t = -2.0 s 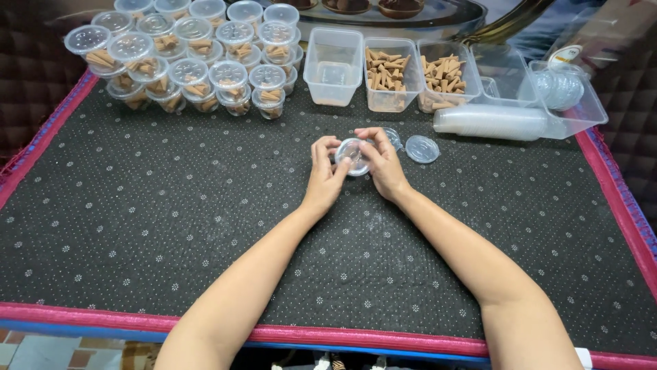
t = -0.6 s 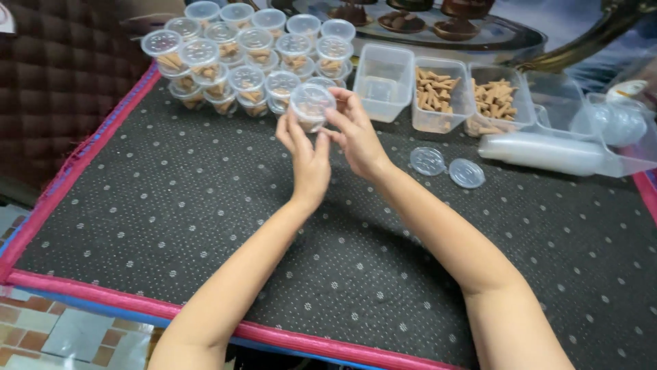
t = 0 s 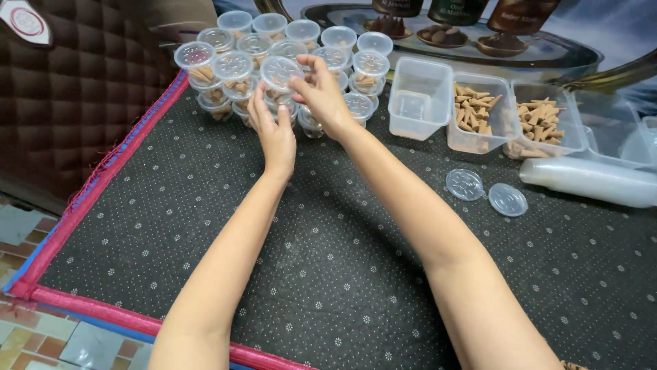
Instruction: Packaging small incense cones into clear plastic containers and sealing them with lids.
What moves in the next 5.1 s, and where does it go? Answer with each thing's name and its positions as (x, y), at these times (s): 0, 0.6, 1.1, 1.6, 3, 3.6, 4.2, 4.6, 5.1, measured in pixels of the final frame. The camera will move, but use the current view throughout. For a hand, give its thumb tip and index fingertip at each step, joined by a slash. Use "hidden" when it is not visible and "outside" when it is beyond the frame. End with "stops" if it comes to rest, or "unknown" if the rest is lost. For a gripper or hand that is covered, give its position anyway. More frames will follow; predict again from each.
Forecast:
left hand: (281, 107)/(263, 82) (290, 111)/(250, 89) (366, 158)/(343, 127) (520, 191)/(541, 160) (460, 172)/(452, 136) (463, 171)/(448, 137) (464, 167)/(448, 134) (470, 168)/(450, 133) (460, 172)/(448, 132)
right hand: (289, 79)/(296, 60) (290, 80)/(294, 64) (459, 141)/(454, 133) (571, 171)/(563, 158) (487, 104)/(481, 106) (461, 125)/(460, 121) (467, 109)/(466, 101) (460, 133)/(458, 131) (455, 115)/(464, 135)

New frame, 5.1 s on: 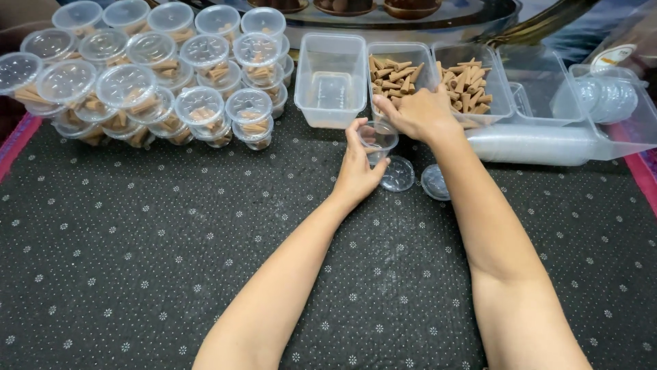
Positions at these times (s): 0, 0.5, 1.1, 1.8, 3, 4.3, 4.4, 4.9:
right hand: (370, 99)/(390, 117) (388, 110)/(387, 106) (377, 143)/(374, 144) (374, 96)/(395, 122) (378, 126)/(376, 118) (381, 101)/(393, 119) (382, 101)/(393, 117) (398, 123)/(398, 114)

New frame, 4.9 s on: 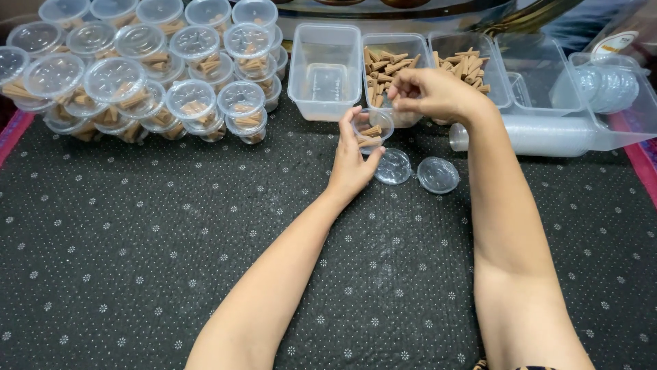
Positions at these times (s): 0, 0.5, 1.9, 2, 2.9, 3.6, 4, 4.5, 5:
small clear plastic cup: (372, 129) (371, 130) (352, 208) (351, 207) (337, 202) (339, 210) (343, 205) (348, 209) (350, 215)
round clear plastic lid: (392, 166) (392, 166) (351, 192) (350, 192) (336, 189) (338, 199) (343, 193) (348, 199) (350, 206)
left hand: (382, 150)/(358, 106) (384, 150)/(359, 105) (361, 204)/(338, 172) (348, 192)/(340, 173) (337, 187)/(311, 173) (318, 182)/(328, 171) (328, 188)/(320, 175) (335, 190)/(328, 179) (336, 191)/(337, 180)
right hand: (394, 114)/(394, 104) (367, 120)/(371, 117) (352, 180)/(351, 156) (352, 181)/(350, 158) (352, 180)/(347, 154) (350, 181)/(348, 168) (351, 181)/(355, 166) (350, 180)/(358, 170) (352, 178)/(358, 174)

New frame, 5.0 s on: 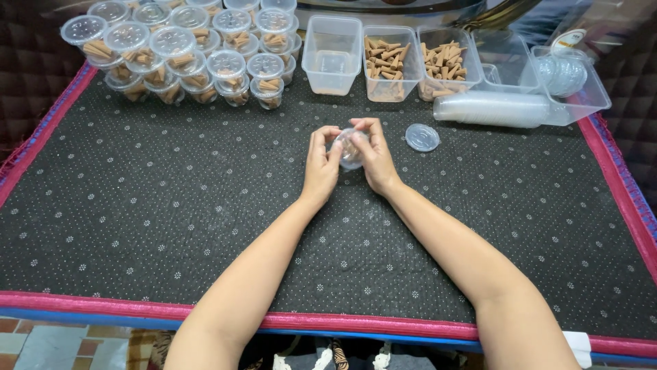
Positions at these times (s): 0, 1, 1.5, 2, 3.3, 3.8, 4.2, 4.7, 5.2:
small clear plastic cup: (350, 150) (349, 153) (348, 153) (342, 140) (221, 48) stops
round clear plastic lid: (350, 147) (349, 150) (348, 150) (341, 135) (219, 40) stops
small clear plastic cup: hidden hidden hidden hidden hidden hidden hidden (447, 105) (372, 101)
left hand: (339, 142)/(340, 134) (334, 142)/(338, 134) (336, 142)/(338, 133) (338, 146)/(320, 133) (236, 81)/(205, 54) (318, 114)/(305, 87) (439, 123)/(451, 91) (440, 121)/(453, 87) (383, 109)/(365, 83)
right hand: (352, 131)/(357, 131) (353, 133)/(356, 133) (355, 132)/(354, 129) (358, 131)/(356, 130) (242, 50)/(244, 32) (357, 79)/(350, 67) (475, 101)/(466, 86) (473, 103)/(466, 90) (462, 83)/(455, 78)

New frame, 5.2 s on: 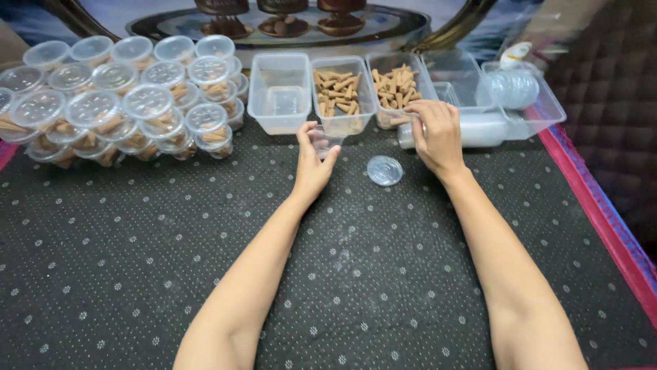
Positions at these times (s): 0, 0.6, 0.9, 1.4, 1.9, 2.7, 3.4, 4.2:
left hand: (338, 148)/(315, 124) (344, 157)/(324, 126) (344, 160)/(323, 128) (352, 156)/(328, 122) (350, 158)/(328, 128) stops
right hand: (414, 115)/(406, 111) (331, 102)/(348, 121) (355, 118)/(352, 120) (340, 141)/(340, 138) (344, 86)/(342, 90) (335, 102)/(334, 104) (354, 79)/(347, 79) (352, 104)/(343, 113)

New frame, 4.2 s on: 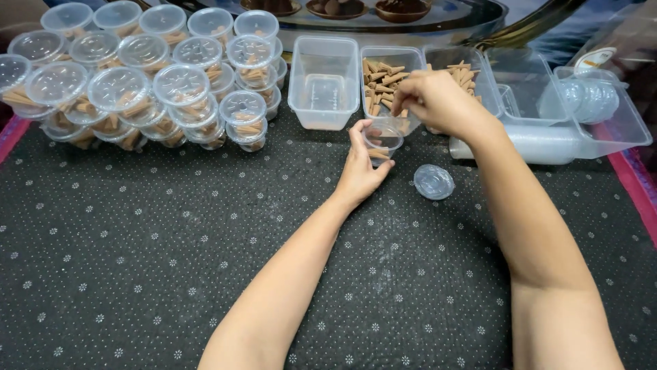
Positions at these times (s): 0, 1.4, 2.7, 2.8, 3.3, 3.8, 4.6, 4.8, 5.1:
small clear plastic cup: (381, 143) (379, 143) (377, 142) (378, 143) (378, 147) (367, 202) (374, 244) stops
round clear plastic lid: (433, 182) (433, 182) (433, 182) (433, 182) (432, 184) (446, 178) (390, 220) (389, 218) (389, 223)
left hand: (393, 162)/(373, 124) (390, 163)/(368, 123) (389, 159)/(370, 122) (389, 160)/(370, 122) (388, 163)/(366, 123) (382, 218)/(357, 176) (379, 218)/(374, 220) (383, 221)/(364, 228) (381, 220)/(370, 220)
right hand: (408, 103)/(396, 113) (365, 99)/(392, 125) (384, 100)/(388, 106) (384, 107)/(382, 105) (423, 181)/(425, 166) (452, 175)/(451, 163) (393, 211)/(400, 193) stops

